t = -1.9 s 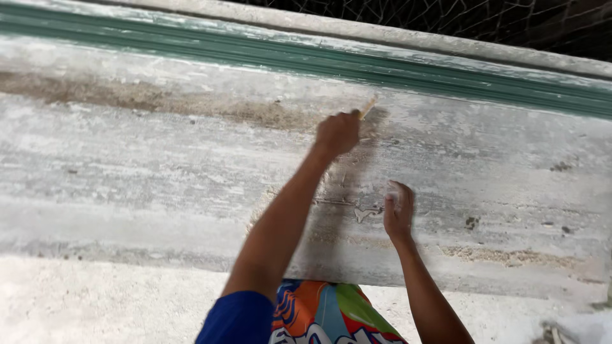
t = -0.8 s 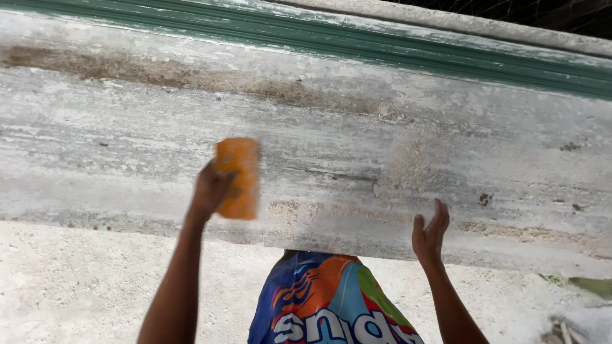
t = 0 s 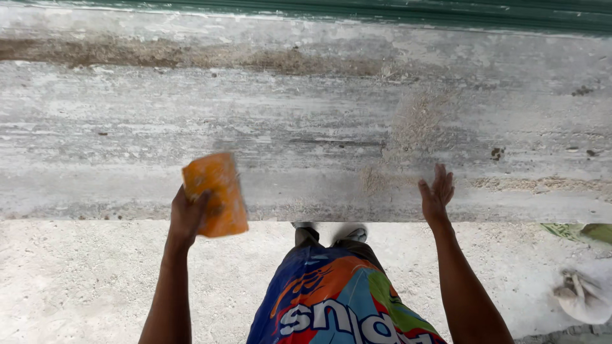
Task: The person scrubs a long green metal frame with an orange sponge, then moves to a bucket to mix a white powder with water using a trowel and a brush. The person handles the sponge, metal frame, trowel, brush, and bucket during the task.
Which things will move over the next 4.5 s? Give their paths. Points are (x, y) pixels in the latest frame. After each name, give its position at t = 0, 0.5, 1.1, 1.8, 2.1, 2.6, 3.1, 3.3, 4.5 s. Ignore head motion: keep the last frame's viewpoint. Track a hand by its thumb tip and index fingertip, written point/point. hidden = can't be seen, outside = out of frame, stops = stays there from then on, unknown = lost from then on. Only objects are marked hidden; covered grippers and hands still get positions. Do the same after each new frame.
orange plastic scraper: (216, 194) (199, 181) (412, 167) (437, 163) (399, 154) (389, 141) (336, 102) (324, 101) hidden
left hand: (213, 190)/(212, 181) (196, 177)/(197, 172) (412, 170)/(404, 156) (437, 147)/(428, 139) (405, 141)/(398, 134) (398, 129)/(389, 122) (340, 102)/(329, 87) (324, 88)/(317, 81) (463, 76)/(452, 76)
right hand: (418, 175)/(439, 157) (435, 185)/(447, 170) (495, 203)/(507, 191) (526, 200)/(540, 187) (531, 206)/(541, 192) (526, 196)/(534, 183) (516, 147)/(529, 132) (508, 148)/(520, 135) (510, 150)/(524, 136)

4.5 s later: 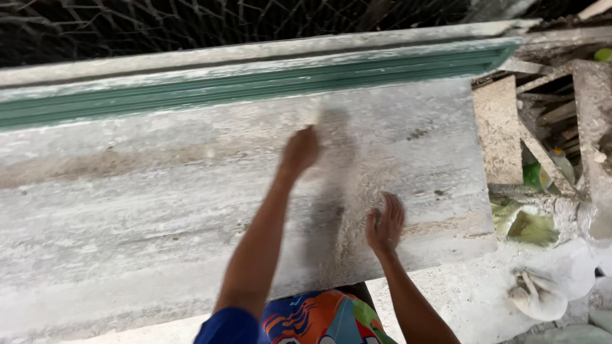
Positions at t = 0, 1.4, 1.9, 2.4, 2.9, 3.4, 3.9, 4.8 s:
orange plastic scraper: hidden (346, 179) (315, 197) (325, 243) (317, 235) (356, 232) (443, 203) (435, 185)
left hand: (314, 137)/(309, 136) (341, 171)/(341, 174) (316, 199)/(312, 198) (320, 239)/(317, 241) (313, 232)/(309, 232) (351, 228)/(346, 226) (439, 195)/(431, 200) (432, 177)/(425, 171)
right hand: (370, 205)/(384, 187) (455, 189)/(463, 169) (456, 191)/(464, 171) (455, 187)/(461, 168) (484, 208)/(476, 204) (496, 207)/(490, 195) (528, 186)/(502, 183) (518, 191)/(503, 181)

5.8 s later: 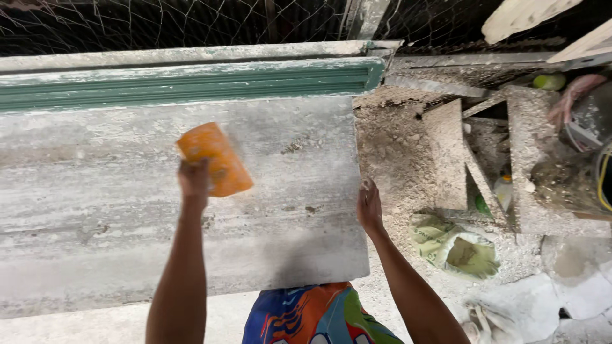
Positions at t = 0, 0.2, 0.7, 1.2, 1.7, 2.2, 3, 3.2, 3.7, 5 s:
orange plastic scraper: (215, 160) (214, 159) (321, 138) (251, 141) (296, 166) (239, 284) outside outside outside outside
left hand: (213, 152)/(207, 151) (206, 152)/(202, 148) (314, 127)/(314, 120) (249, 135)/(250, 134) (291, 156)/(292, 143) (230, 278)/(230, 268) outside outside outside outside
right hand: (360, 181)/(369, 170) (355, 177)/(366, 165) (362, 184)/(374, 175) (360, 184)/(372, 176) (359, 177)/(371, 167) (320, 197)/(322, 176) outside outside outside outside

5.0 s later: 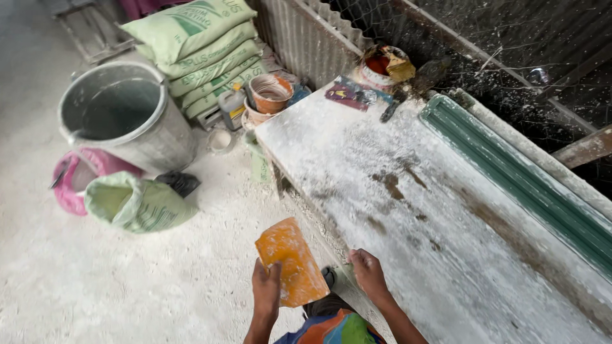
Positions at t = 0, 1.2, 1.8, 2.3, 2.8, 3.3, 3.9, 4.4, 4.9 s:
orange plastic scraper: (291, 262) (325, 108) (318, 109) (345, 99) stops
long dark green grooved mold: (531, 196) (531, 196) (531, 196) (531, 196) (531, 196) (531, 196) outside outside outside
left hand: (276, 263)/(274, 254) (315, 105)/(312, 107) (311, 105)/(309, 107) (329, 96)/(340, 103) (357, 119)/(356, 107) (404, 203)/(421, 194) (500, 155)/(517, 138) (467, 173)/(461, 165) (386, 223)/(399, 224)
right hand: (351, 251)/(347, 261) (368, 186)/(361, 189) (354, 140)/(366, 134) (357, 138)/(368, 130) (390, 204)/(388, 206) (434, 218)/(414, 200) (510, 314)/(493, 302) outside outside

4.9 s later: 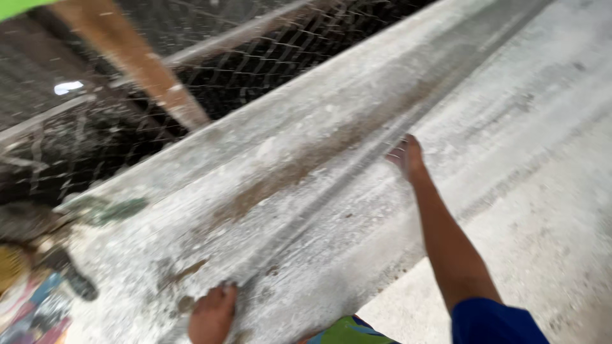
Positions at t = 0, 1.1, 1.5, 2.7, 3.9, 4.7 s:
long dark green grooved mold: (387, 143) (422, 243) (428, 224) (439, 221) (396, 249) (391, 261)
left hand: (226, 300)/(230, 286) outside (249, 328)/(234, 315) (268, 295)/(258, 284) (270, 316)/(258, 308) (266, 313)/(252, 304)
right hand: (407, 120)/(396, 124) (379, 236)/(378, 252) (403, 190)/(408, 212) (426, 209)/(423, 231) (430, 230)/(424, 243) (334, 239)/(335, 233)

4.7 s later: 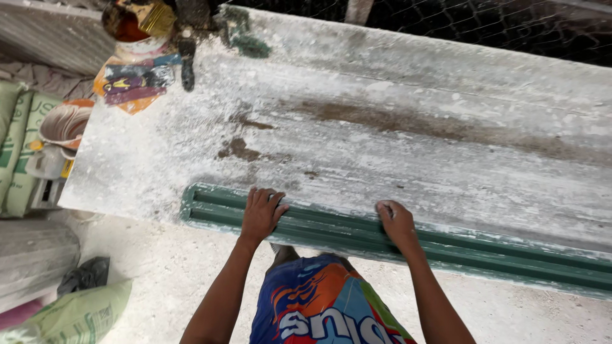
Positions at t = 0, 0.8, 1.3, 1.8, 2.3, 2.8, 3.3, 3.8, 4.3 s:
long dark green grooved mold: (421, 243) (590, 247) stops
long wide teal mold with whitish back: (430, 67) (430, 67) (430, 67) (530, 26) (499, 117) (480, 168) (495, 180) (516, 179) (461, 166)
left hand: (288, 205)/(284, 191) (371, 190)/(378, 166) (323, 59)/(312, 29) (306, 48)/(306, 40) (283, 129)/(289, 126) (270, 178)/(273, 170) (279, 178)/(284, 170) (299, 176)/(305, 170) (300, 170)/(305, 164)
right hand: (377, 202)/(379, 201) (363, 143)/(333, 139) (391, 133)/(381, 134) (435, 151)/(425, 152) (500, 152)/(483, 157) (478, 187)/(474, 188) (484, 197)/(479, 197) (510, 198)/(493, 197) (495, 193)/(483, 198)

